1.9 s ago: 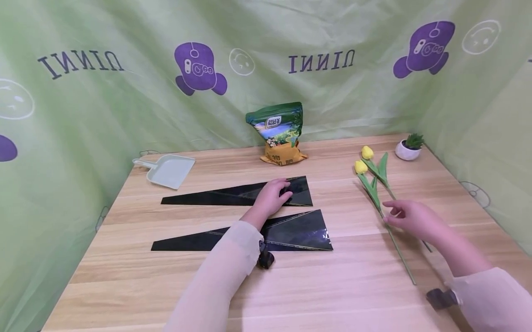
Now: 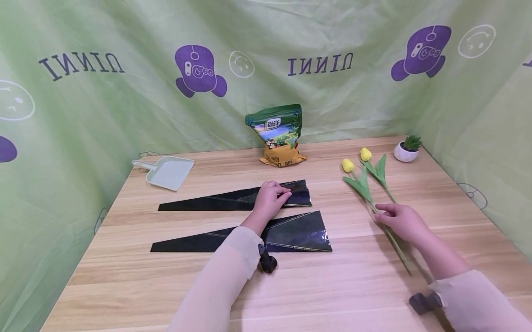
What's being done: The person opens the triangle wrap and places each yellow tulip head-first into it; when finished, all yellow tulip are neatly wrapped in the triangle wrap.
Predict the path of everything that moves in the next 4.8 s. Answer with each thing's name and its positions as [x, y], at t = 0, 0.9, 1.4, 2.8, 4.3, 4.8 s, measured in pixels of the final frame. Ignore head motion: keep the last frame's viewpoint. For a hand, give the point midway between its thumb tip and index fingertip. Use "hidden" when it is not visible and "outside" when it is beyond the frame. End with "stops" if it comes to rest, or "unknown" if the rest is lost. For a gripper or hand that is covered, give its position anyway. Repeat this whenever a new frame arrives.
yellow tulip: [369, 199] [349, 167] [360, 158] [345, 172] [325, 178] [322, 179]
right hand: [378, 212] [349, 187] [351, 174] [331, 178] [310, 184] [306, 186]

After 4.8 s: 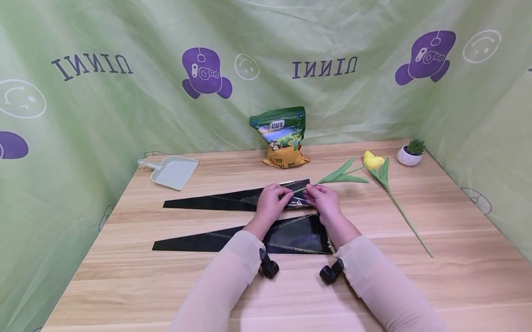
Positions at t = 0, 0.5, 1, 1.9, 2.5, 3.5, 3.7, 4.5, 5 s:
yellow tulip: [324, 181] [323, 182] [323, 182] [323, 183] [306, 188] [296, 190] stops
right hand: [308, 187] [316, 185] [346, 176] [353, 173] [335, 181] [316, 185] [317, 184] [330, 185] [330, 188]

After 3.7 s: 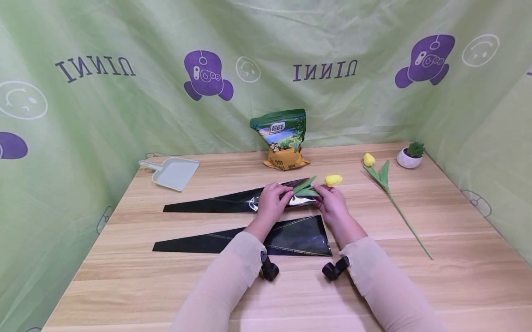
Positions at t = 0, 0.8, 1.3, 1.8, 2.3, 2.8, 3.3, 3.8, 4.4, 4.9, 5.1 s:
yellow tulip: [296, 191] [296, 195] [295, 194] [292, 196] [289, 197] [285, 198] [281, 198] [281, 198] [256, 199] stops
left hand: [294, 191] [294, 192] [294, 193] [295, 193] [294, 192] [294, 192] [294, 192] [294, 193] [294, 194] [291, 198] [296, 207]
right hand: [317, 185] [330, 187] [330, 190] [322, 190] [312, 192] [306, 195] [302, 196] [307, 196] [333, 193] [367, 195] [381, 197]

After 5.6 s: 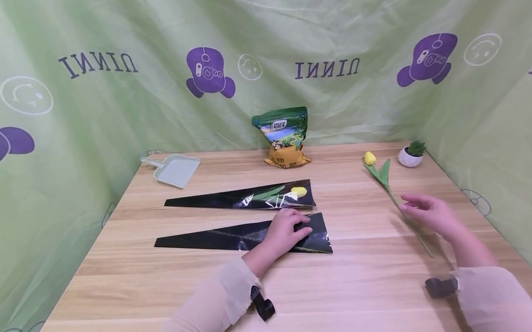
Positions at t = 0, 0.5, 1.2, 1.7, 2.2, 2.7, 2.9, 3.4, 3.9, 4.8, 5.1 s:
yellow tulip: [389, 189] [389, 189] [389, 189] [386, 187] [387, 180] [396, 166] [397, 165] [388, 171] [375, 181] [355, 202] [353, 203]
right hand: [404, 203] [407, 209] [406, 214] [406, 211] [396, 204] [389, 194] [382, 193] [362, 197] [348, 204] [326, 215] [323, 216]

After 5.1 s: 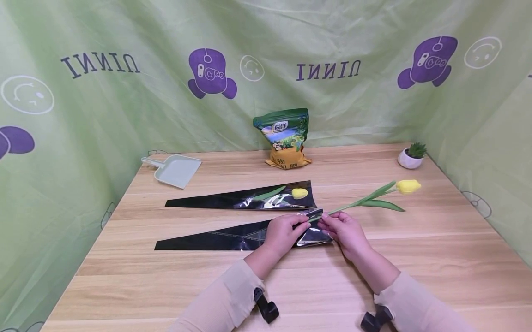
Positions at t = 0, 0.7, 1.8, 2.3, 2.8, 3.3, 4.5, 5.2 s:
yellow tulip: [354, 204] [354, 203] [344, 206] [342, 206] [343, 206] [343, 207] [319, 217] [311, 218]
right hand: [323, 217] [331, 211] [327, 211] [325, 212] [343, 206] [372, 192] [348, 208] [336, 211]

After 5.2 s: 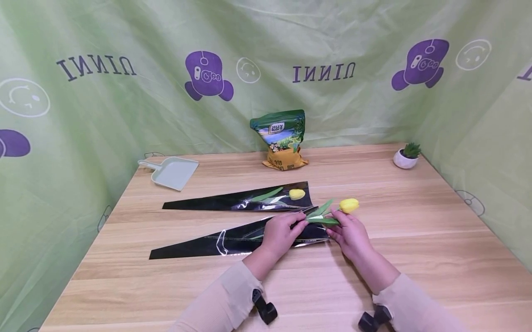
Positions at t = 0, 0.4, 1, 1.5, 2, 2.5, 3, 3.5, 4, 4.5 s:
yellow tulip: [308, 219] [309, 219] [309, 219] [309, 221] [304, 224] [294, 227] [286, 230] [280, 232] [275, 234] [275, 234]
right hand: [333, 211] [338, 210] [344, 214] [351, 215] [346, 220] [333, 225] [322, 227] [318, 228] stops

